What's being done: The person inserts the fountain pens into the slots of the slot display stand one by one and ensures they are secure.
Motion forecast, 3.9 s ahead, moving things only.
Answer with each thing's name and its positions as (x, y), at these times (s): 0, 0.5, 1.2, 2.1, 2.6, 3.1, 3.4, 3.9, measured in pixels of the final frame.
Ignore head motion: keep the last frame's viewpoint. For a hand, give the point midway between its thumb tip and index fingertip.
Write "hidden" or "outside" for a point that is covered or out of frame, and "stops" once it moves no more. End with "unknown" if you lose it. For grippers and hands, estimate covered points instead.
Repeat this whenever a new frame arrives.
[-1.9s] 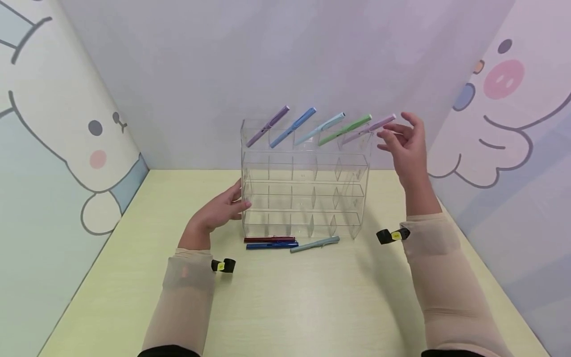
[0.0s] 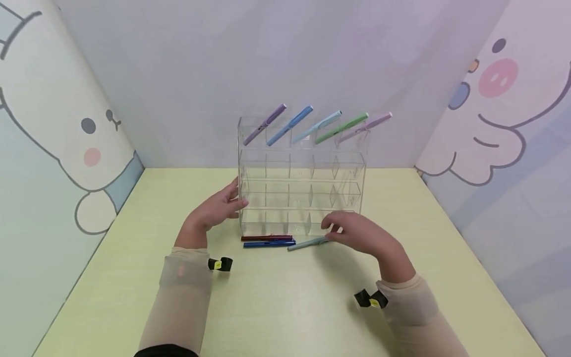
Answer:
gray-green fountain pen: (312, 242) (312, 242) (318, 250) (321, 231) (320, 215) (320, 180) (319, 167) (308, 145)
right hand: (325, 236) (322, 249) (337, 251) (324, 229) (327, 200) (334, 162) (334, 149) (325, 128)

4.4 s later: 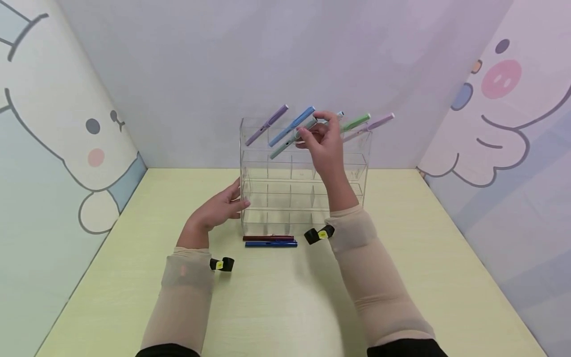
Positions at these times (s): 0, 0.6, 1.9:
gray-green fountain pen: hidden (276, 150) (267, 160)

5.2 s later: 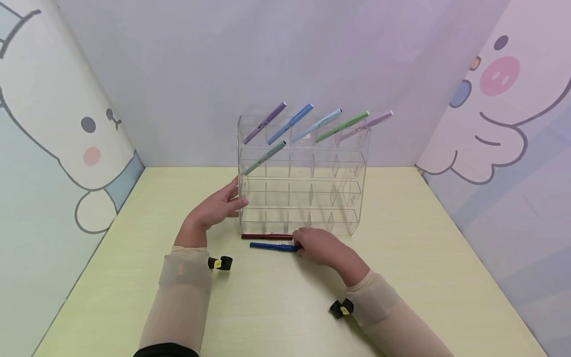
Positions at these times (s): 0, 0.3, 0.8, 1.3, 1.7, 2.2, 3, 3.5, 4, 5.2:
dark blue fountain pen: (276, 247) (275, 242) (288, 236) (302, 216) (315, 201) (325, 170) (314, 142) (301, 152) (291, 159) (289, 159)
right hand: (300, 251) (294, 244) (298, 220) (316, 200) (334, 187) (350, 157) (338, 126) (321, 137) (312, 145) (317, 143)

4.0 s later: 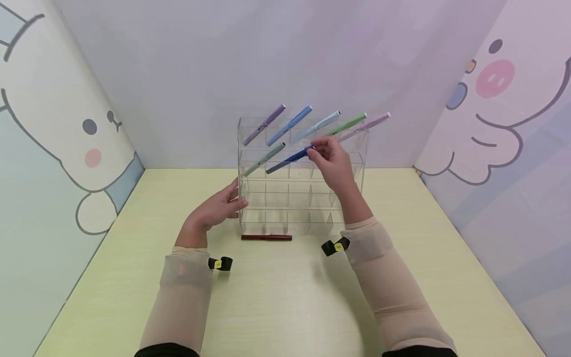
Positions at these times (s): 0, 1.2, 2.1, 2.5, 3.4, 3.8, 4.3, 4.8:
right hand: (311, 146) (316, 144) (316, 185) (297, 211) (288, 249) (293, 247) (292, 239) (281, 231)

